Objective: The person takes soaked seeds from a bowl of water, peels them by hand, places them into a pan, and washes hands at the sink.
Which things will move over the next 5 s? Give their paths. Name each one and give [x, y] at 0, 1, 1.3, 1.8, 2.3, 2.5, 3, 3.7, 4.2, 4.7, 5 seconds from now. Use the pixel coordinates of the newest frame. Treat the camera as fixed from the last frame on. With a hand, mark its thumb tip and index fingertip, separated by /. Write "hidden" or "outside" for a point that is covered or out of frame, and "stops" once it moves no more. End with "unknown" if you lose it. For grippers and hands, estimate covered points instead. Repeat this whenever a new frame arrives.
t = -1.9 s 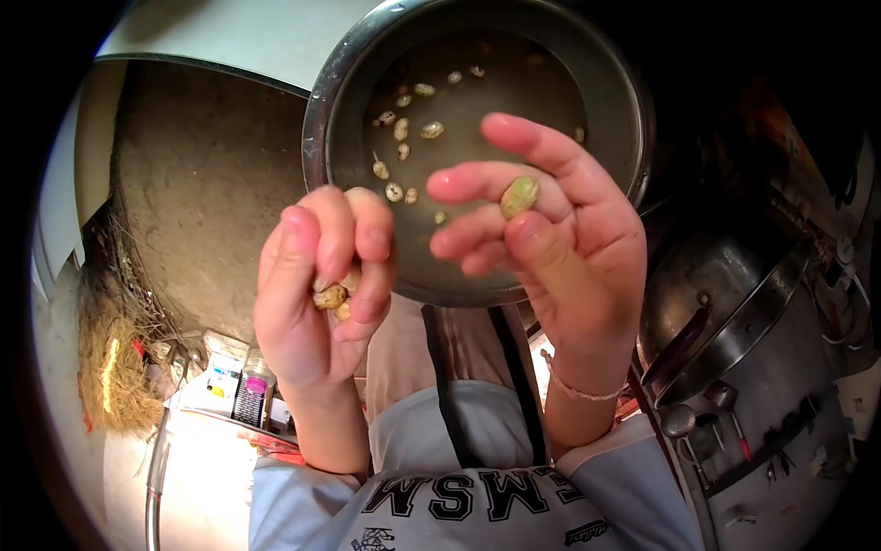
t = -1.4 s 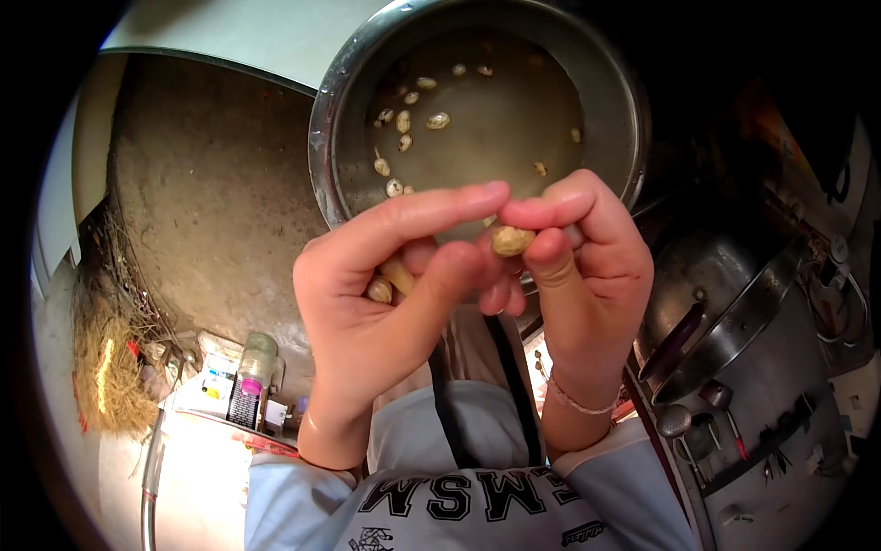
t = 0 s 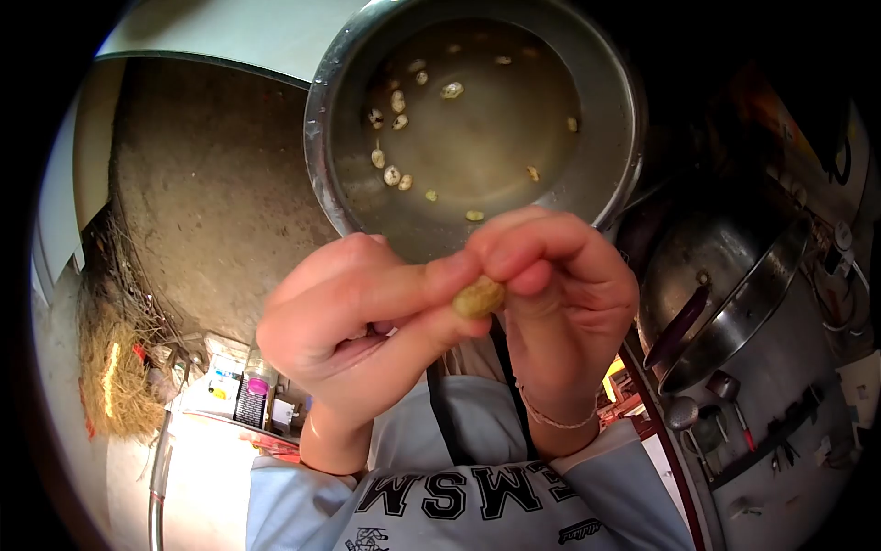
handful of peanuts: hidden [353, 250] [351, 250] [326, 222] [334, 246] [333, 245] [328, 239] [332, 213] [303, 184] [229, 236] [235, 217]
long pale peanut: hidden hidden hidden [332, 212] hidden hidden hidden [358, 210] hidden hidden hidden
greenish oval peanut: [479, 298] [342, 252] hidden hidden hidden hidden hidden [335, 233] hidden hidden hidden
spotted tan peanut: hidden hidden [488, 54] [443, 123] [448, 148] [465, 156] [457, 180] [325, 189] hidden hidden hidden
small brownish peanut: hidden hidden hidden hidden hidden hidden hidden [507, 170] [512, 148] hidden hidden
yellowish oval peanut: hidden hidden hidden hidden hidden hidden hidden hidden hidden [430, 78] [401, 95]
left hand: [489, 306]/[460, 260] [328, 187]/[337, 226] [333, 169]/[360, 204] [421, 169]/[389, 81] [435, 189]/[416, 115] [425, 180]/[411, 114] [442, 205]/[417, 143] [309, 152]/[364, 178] [309, 136]/[321, 139] [201, 173]/[197, 176] [281, 173]/[282, 140]
right hand: [524, 278]/[487, 252] [509, 86]/[540, 72] [484, 59]/[490, 50] [456, 138]/[410, 97] [463, 133]/[388, 139] [492, 103]/[398, 138] [491, 114]/[398, 171] [518, 207]/[510, 109] [507, 150]/[507, 103] [438, 91]/[439, 67] [404, 111]/[399, 77]

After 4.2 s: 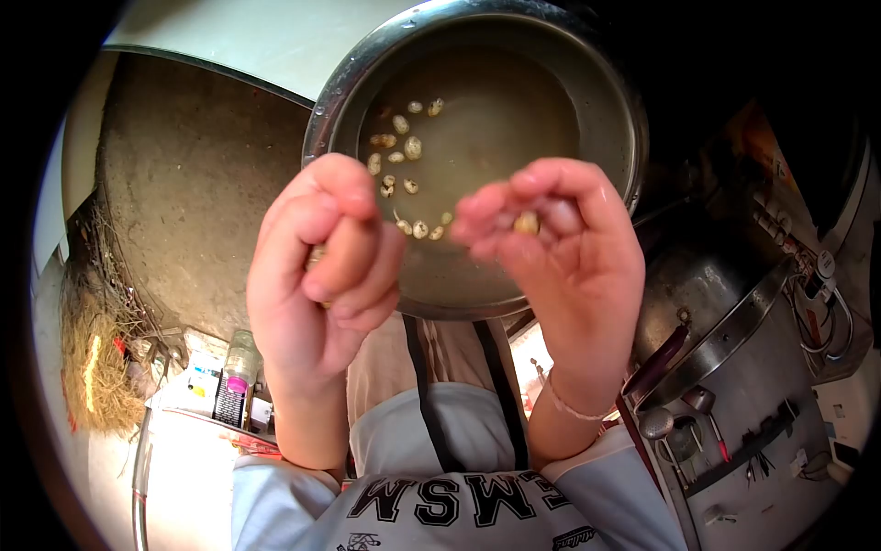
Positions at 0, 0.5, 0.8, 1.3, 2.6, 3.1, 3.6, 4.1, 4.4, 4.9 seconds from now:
handful of peanuts: [317, 258] [236, 297] [240, 277] [296, 292] hidden hidden hidden [363, 335] [373, 342] [340, 339]
yellowish oval peanut: hidden [435, 110] [411, 143] [414, 240] hidden [466, 281] [463, 291] [440, 283] [451, 287] [435, 308]
left hand: [319, 199]/[335, 212] [198, 225]/[195, 232] [287, 233]/[287, 196] [399, 268]/[373, 221] [439, 266]/[460, 202] [451, 283]/[458, 213] [459, 296]/[468, 228] [449, 289]/[456, 227] [462, 296]/[458, 231] [452, 328]/[425, 275]
right hand: [522, 226]/[525, 172] [443, 125]/[446, 97] [414, 160]/[410, 122] [408, 279]/[426, 194] [459, 236]/[464, 273] [473, 268]/[462, 284] [458, 299]/[467, 292] [476, 272]/[459, 302] [464, 267]/[454, 291] [453, 290]/[429, 326]

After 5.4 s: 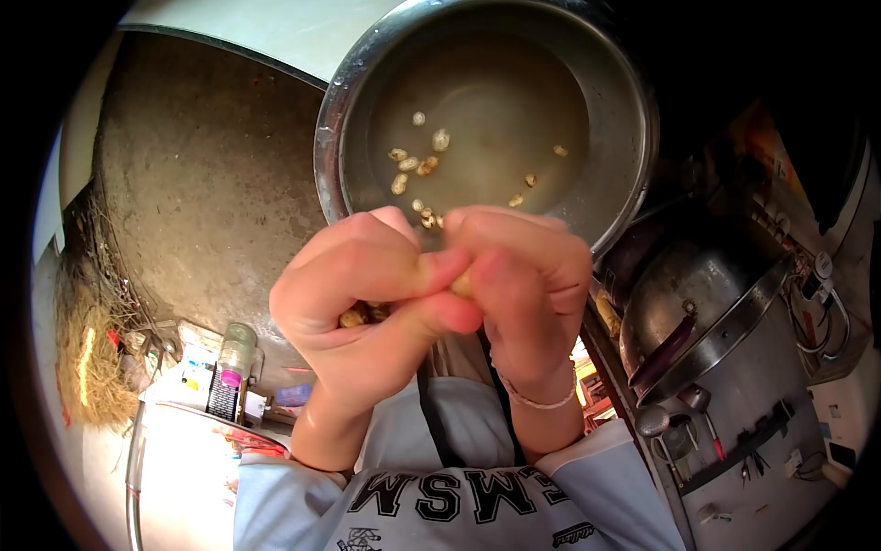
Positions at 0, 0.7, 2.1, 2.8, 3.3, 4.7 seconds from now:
handful of peanuts: [361, 315] [383, 280] [237, 285] [443, 507] [583, 460] [501, 489]
yellowish oval peanut: [463, 284] [478, 266] hidden hidden hidden hidden
plump tan peanut: hidden hidden [431, 195] [565, 461] [647, 432] [575, 443]
left hand: [483, 309]/[447, 272] [463, 287]/[442, 254] [314, 253]/[302, 183] [559, 458]/[567, 436] [629, 438]/[646, 407] [554, 454]/[574, 402]
right hand: [477, 259]/[447, 293] [546, 235]/[460, 284] [404, 221]/[424, 152] [614, 500]/[556, 450] [655, 459]/[626, 444] [594, 485]/[552, 413]

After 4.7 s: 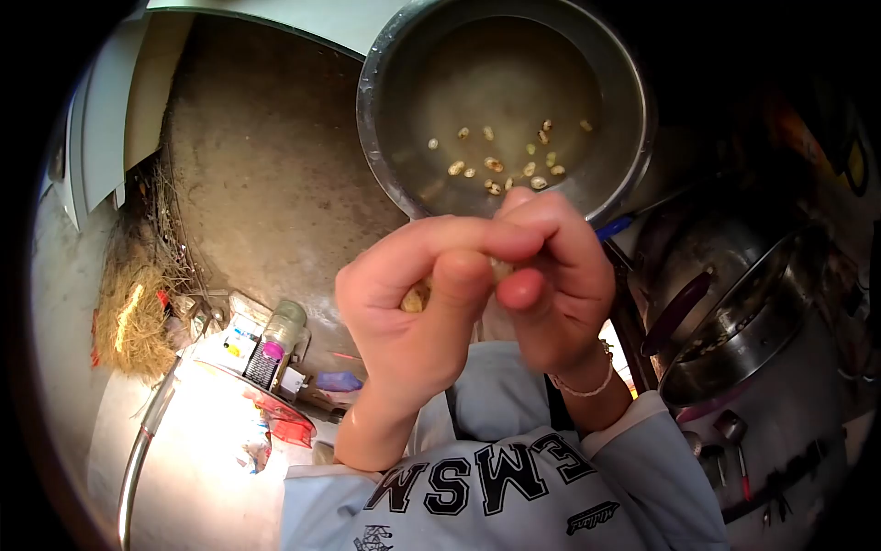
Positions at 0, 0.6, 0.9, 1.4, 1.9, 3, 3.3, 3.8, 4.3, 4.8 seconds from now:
handful of peanuts: [416, 298] [414, 278] [431, 273] [303, 236] [305, 238] [411, 243] [373, 246] [370, 260] [353, 269] [325, 255]
plump tan peanut: [501, 267] [462, 255] [443, 254] hidden hidden hidden hidden hidden hidden hidden
pale oval peanut: hidden hidden hidden hidden [438, 131] [489, 209] [449, 215] [445, 234] [442, 246] [406, 231]
left hand: [468, 256]/[501, 223] [418, 243]/[435, 223] [387, 221]/[445, 219] [266, 219]/[272, 232] [282, 185]/[307, 151] [482, 220]/[470, 187] [444, 225]/[436, 194] [439, 245]/[430, 219] [430, 248]/[425, 222] [347, 226]/[387, 214]
right hand: [513, 309]/[492, 255] [455, 293]/[483, 256] [500, 242]/[495, 243] [480, 125]/[481, 114] [446, 138]/[432, 121] [487, 173]/[499, 191] [479, 187]/[467, 232] [421, 256]/[423, 266] [425, 262]/[439, 263] [422, 240]/[419, 227]

